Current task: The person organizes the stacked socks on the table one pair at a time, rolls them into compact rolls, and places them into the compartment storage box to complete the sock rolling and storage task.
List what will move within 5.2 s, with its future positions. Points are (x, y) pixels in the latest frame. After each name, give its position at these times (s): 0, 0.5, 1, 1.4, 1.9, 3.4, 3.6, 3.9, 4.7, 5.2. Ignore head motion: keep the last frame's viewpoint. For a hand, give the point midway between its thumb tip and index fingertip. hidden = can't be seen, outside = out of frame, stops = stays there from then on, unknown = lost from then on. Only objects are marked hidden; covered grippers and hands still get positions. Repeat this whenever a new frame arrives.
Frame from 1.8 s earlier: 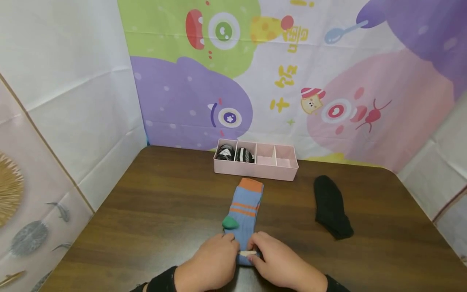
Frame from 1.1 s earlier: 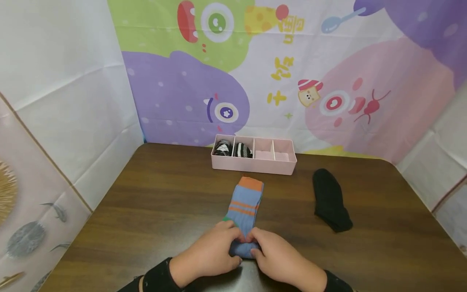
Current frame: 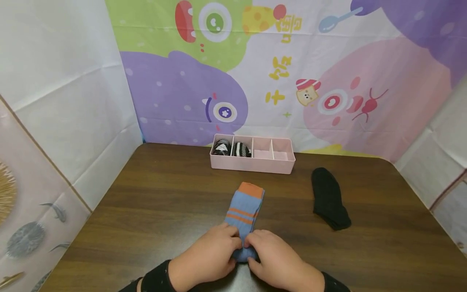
blue socks with orange stripes and cuffs: (243, 221) (243, 222) (242, 222) (242, 221) (243, 222) (245, 226) (245, 226) (244, 227) (240, 232) (243, 233)
left hand: (235, 251) (234, 245) (234, 249) (232, 245) (235, 239) (235, 238) (237, 239) (236, 242) (237, 243) (237, 239)

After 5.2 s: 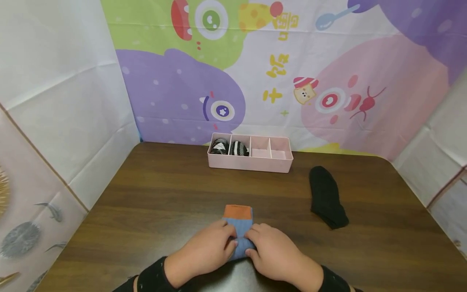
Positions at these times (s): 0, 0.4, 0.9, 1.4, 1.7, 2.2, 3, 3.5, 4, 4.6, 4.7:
blue socks with orange stripes and cuffs: (240, 232) (242, 231) (241, 232) (240, 242) (239, 242) (241, 241) (241, 243) (240, 249) stops

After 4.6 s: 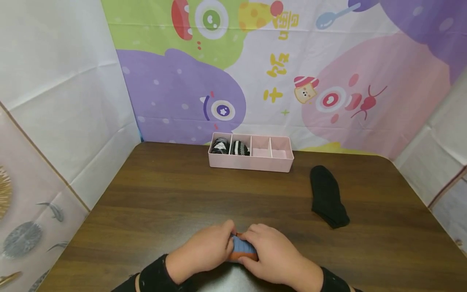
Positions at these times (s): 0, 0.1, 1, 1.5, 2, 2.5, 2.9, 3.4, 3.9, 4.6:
blue socks with orange stripes and cuffs: (242, 248) (242, 248) (243, 243) (241, 247) (242, 248) (251, 248) (252, 249) (253, 250) (248, 249) (246, 242)
left hand: (232, 234) (232, 235) (232, 240) (234, 239) (233, 249) (240, 257) (239, 258) (206, 213) (197, 208) unknown
right hand: (236, 245) (236, 244) (239, 238) (239, 236) (235, 235) (238, 238) (239, 241) (239, 241) (237, 245) (237, 235)

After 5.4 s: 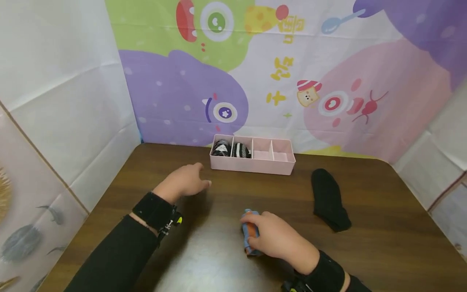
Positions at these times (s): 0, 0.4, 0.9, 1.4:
left hand: (206, 174) (216, 142) stops

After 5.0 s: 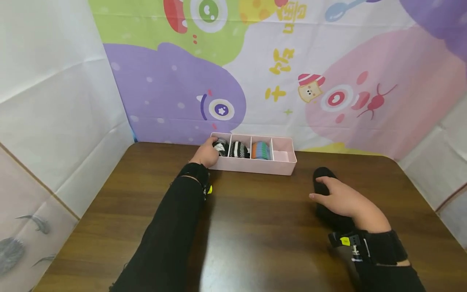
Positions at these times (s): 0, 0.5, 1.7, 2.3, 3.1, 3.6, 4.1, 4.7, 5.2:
black ankle socks: (330, 199) (331, 204) (326, 205) (318, 213) (293, 225) (274, 232) (263, 235) (245, 236) (242, 236)
left hand: (214, 145) (239, 145) (317, 226) (303, 226) (282, 236) (261, 240) (252, 251) (246, 261) (248, 260)
right hand: (305, 185) (315, 192) (314, 194) (304, 199) (281, 206) (265, 214) (258, 221) (247, 227) (251, 258)

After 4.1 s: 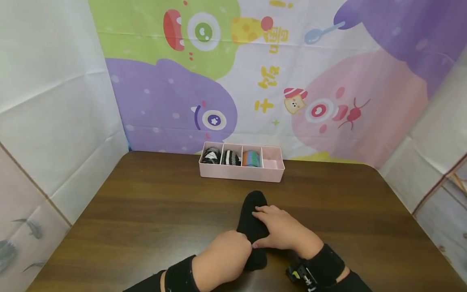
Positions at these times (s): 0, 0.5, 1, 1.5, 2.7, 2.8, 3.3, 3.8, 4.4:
black ankle socks: (252, 227) (241, 229) (241, 228) (238, 226) (243, 224) (243, 224) (242, 221) (238, 220) (240, 218)
left hand: (244, 252) (238, 262) (240, 261) unknown
right hand: (249, 224) (239, 230) (243, 258) (237, 256) (237, 255) (237, 253) (240, 243) (240, 232) (243, 235)

